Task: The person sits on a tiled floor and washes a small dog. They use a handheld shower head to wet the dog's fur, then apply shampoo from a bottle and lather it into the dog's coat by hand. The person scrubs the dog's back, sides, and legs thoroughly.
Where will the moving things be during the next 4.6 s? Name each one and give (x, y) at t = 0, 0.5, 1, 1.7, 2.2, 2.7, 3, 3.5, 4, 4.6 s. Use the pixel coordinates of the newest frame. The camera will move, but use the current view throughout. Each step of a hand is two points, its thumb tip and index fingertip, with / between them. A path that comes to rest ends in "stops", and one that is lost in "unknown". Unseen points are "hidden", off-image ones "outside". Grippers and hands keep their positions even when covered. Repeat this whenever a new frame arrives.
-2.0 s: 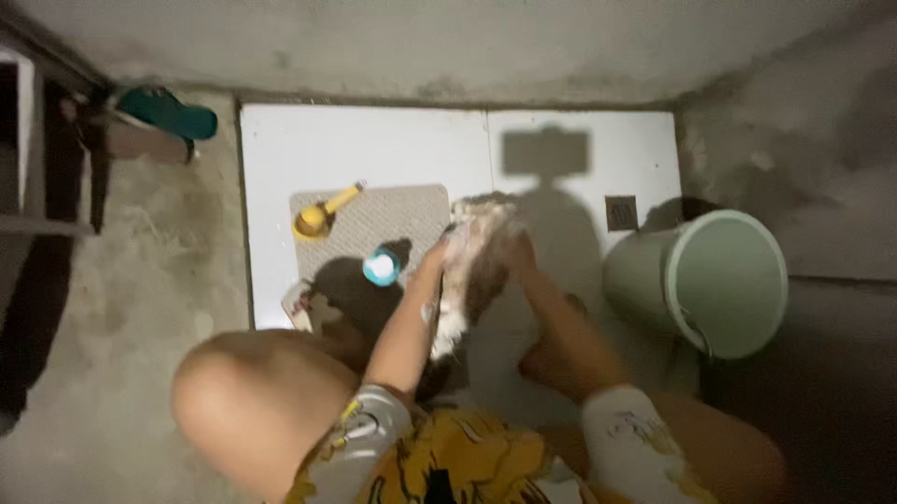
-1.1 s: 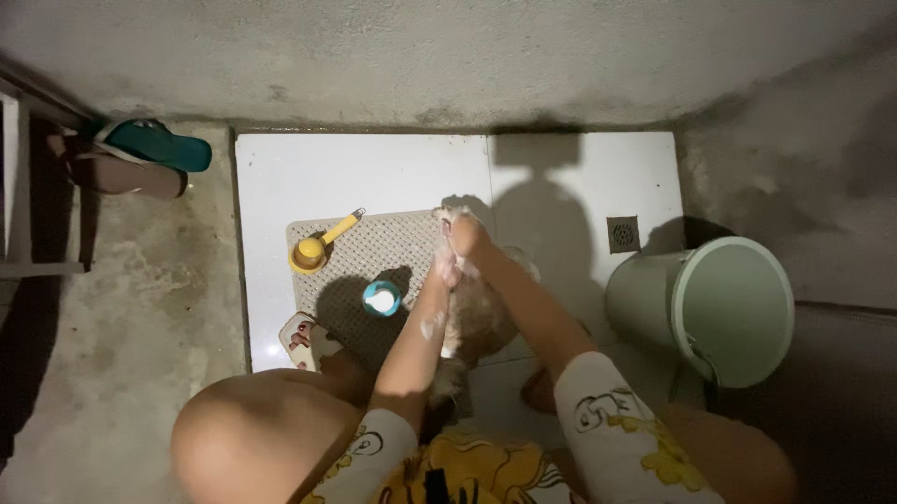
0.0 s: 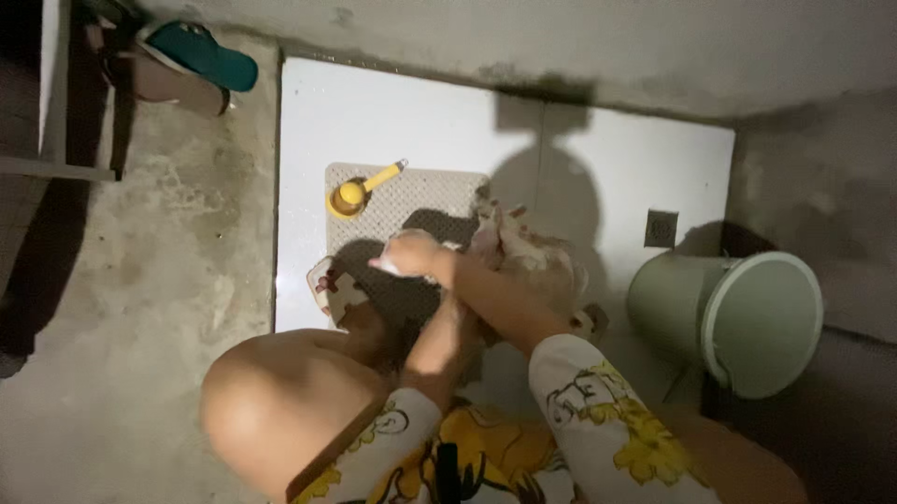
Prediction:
small wet brown and white dog: (519, 277) (510, 311) (509, 343) (511, 340) (505, 323) (506, 318) (514, 322) (511, 324) (496, 313) (478, 299)
left hand: (507, 234)/(515, 239) (509, 227)/(519, 231) (515, 248)/(535, 241) (499, 231)/(530, 232) (503, 225)/(538, 236) (519, 236)/(532, 253) (544, 239)/(537, 248) (532, 225)/(541, 236) (518, 214)/(520, 214) (541, 195)/(524, 188)
right hand: (376, 268)/(405, 272) (471, 192)/(465, 212) (511, 283)/(497, 291) (516, 300)/(504, 305) (514, 220)/(503, 219) (529, 214)/(522, 208) (549, 210)/(536, 210) (543, 224)/(536, 222) (527, 218)/(516, 207) (506, 223)/(493, 222)

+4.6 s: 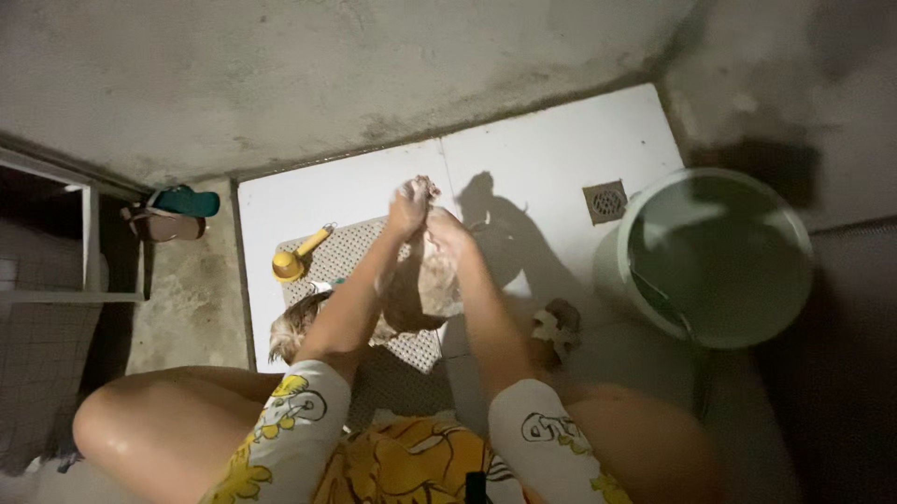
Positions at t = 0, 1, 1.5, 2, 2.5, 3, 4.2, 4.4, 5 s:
small wet brown and white dog: (418, 291) (416, 302) (421, 305) (431, 314) (422, 304) (423, 301) (420, 302) (419, 307) (427, 326)
left hand: (425, 181)/(418, 182) (425, 205)/(434, 198) (423, 193)/(432, 196) (456, 237)/(439, 224) (416, 189)/(433, 196) (433, 199)/(443, 202) (416, 198)/(425, 204) (413, 196)/(420, 207) (420, 318)/(407, 295)
right hand: (422, 218)/(416, 221) (431, 189)/(421, 195) (428, 203)/(416, 205) (433, 202)/(424, 202) (433, 197)/(421, 199) (433, 179)/(427, 190) (422, 223)/(420, 206) (423, 212)/(428, 204) (442, 258)/(452, 251)

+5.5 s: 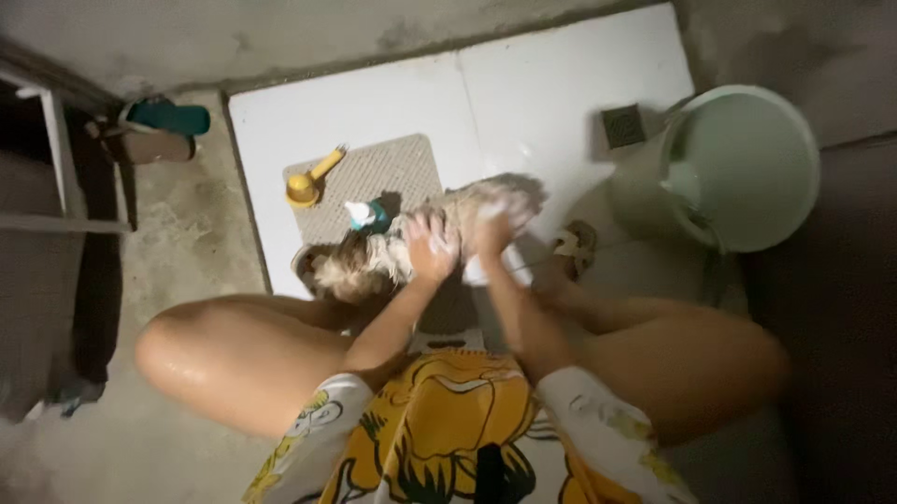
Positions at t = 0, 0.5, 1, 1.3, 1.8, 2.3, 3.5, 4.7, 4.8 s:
left hand: (453, 243)/(435, 216) (443, 258)/(415, 201) (428, 259)/(405, 202) (447, 260)/(424, 204) (450, 256)/(429, 207) (425, 212)/(420, 208) (433, 222)/(434, 204) (458, 247)/(439, 213) (454, 252)/(443, 215)
right hand: (477, 208)/(490, 199) (447, 220)/(460, 208) (424, 225)/(439, 210) (496, 175)/(504, 170) (460, 219)/(482, 210) (456, 220)/(477, 209) (425, 248)/(441, 230) (486, 207)/(479, 212) (475, 210)/(472, 218)

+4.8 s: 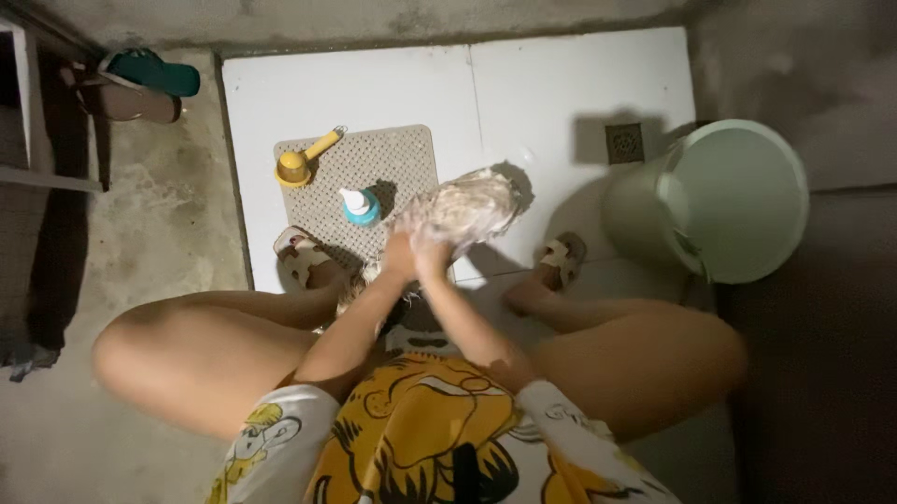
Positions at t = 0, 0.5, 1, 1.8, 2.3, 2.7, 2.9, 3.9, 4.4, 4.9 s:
small wet brown and white dog: (442, 224) (442, 237) (440, 239) (428, 223) (433, 226) (446, 215) (444, 211) (452, 216) (450, 215) (451, 203)
left hand: (436, 249)/(429, 210) (425, 261)/(415, 217) (433, 273)/(412, 222) (330, 155)/(332, 163) (344, 161)/(347, 172) (288, 138)/(313, 132) (325, 113)/(361, 104) (476, 241)/(466, 182) (477, 242)/(472, 179) (477, 227)/(470, 175)
right hand: (462, 208)/(458, 216) (485, 192)/(478, 204) (487, 199)/(486, 206) (500, 159)/(500, 158) (508, 187)/(507, 195) (543, 155)/(545, 153) (490, 142)/(478, 139) (522, 170)/(518, 177) (507, 160)/(509, 166) (507, 152)/(510, 163)

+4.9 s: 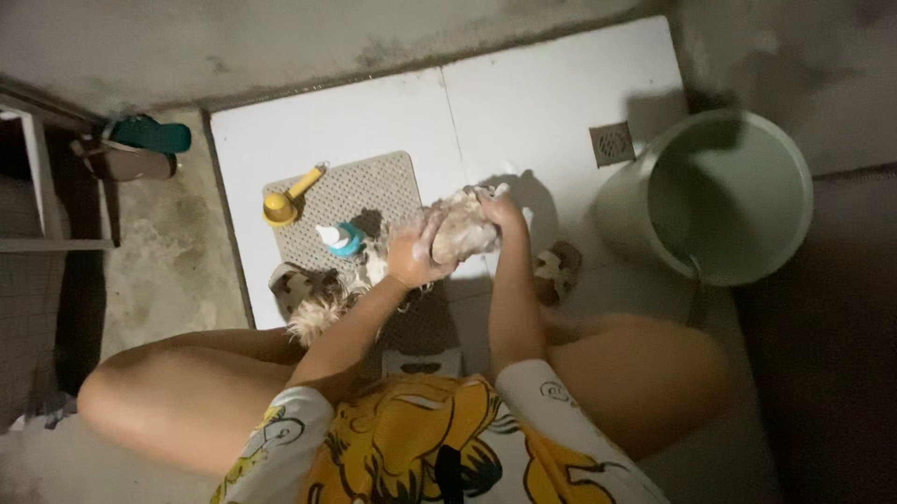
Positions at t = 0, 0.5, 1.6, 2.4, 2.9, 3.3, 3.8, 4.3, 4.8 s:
small wet brown and white dog: (432, 241) (428, 245) (434, 246) (409, 252) (422, 258) (431, 246) (437, 249) (442, 248) (441, 255)
left hand: (454, 264)/(441, 215) (449, 270)/(438, 220) (456, 268)/(444, 216) (498, 211)/(485, 231) (441, 270)/(416, 223) (435, 249)/(416, 218) (412, 251)/(408, 227) (409, 259)/(410, 230) (424, 251)/(423, 226)
right hand: (485, 183)/(491, 192) (488, 191)/(500, 202) (511, 189)/(507, 197) (535, 206)/(524, 213) (490, 212)/(483, 221) (435, 230)/(435, 235) (435, 243)/(437, 245) (440, 242)/(441, 244) (413, 273)/(413, 272)

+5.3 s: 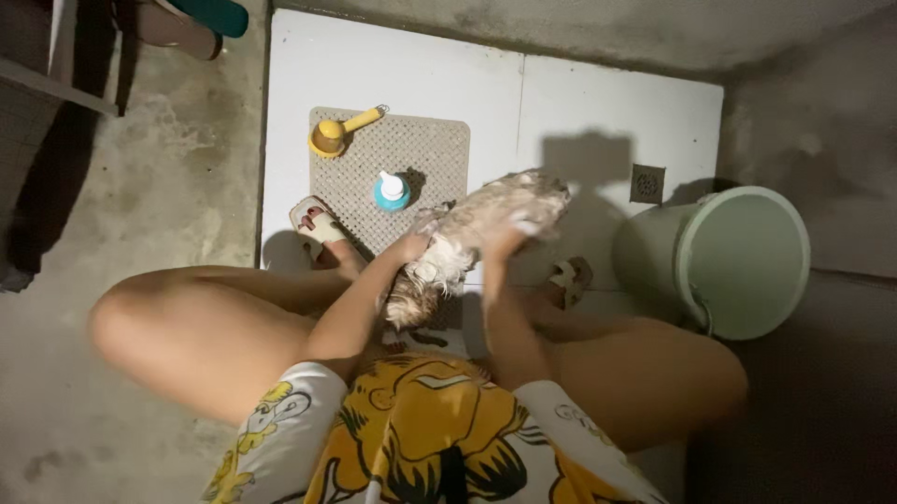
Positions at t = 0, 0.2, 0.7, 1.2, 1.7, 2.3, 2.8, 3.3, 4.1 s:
small wet brown and white dog: (474, 228) (468, 234) (466, 243) (465, 232) (453, 233) (460, 216) (487, 189) (483, 170) (484, 157)
left hand: (435, 226)/(440, 215) (435, 229)/(440, 217) (464, 243)/(449, 215) (465, 276)/(465, 270) (439, 250)/(454, 247) (444, 209)/(463, 203) (450, 168)/(464, 165) (370, 158)/(370, 165) (384, 158)/(383, 170)
right hand: (505, 207)/(496, 219) (434, 231)/(437, 243) (467, 237)/(469, 246) (442, 213)/(449, 214) (425, 210)/(428, 209) (472, 204)/(471, 202) (489, 188)/(486, 182) (487, 189)/(486, 176) (498, 167)/(503, 143)

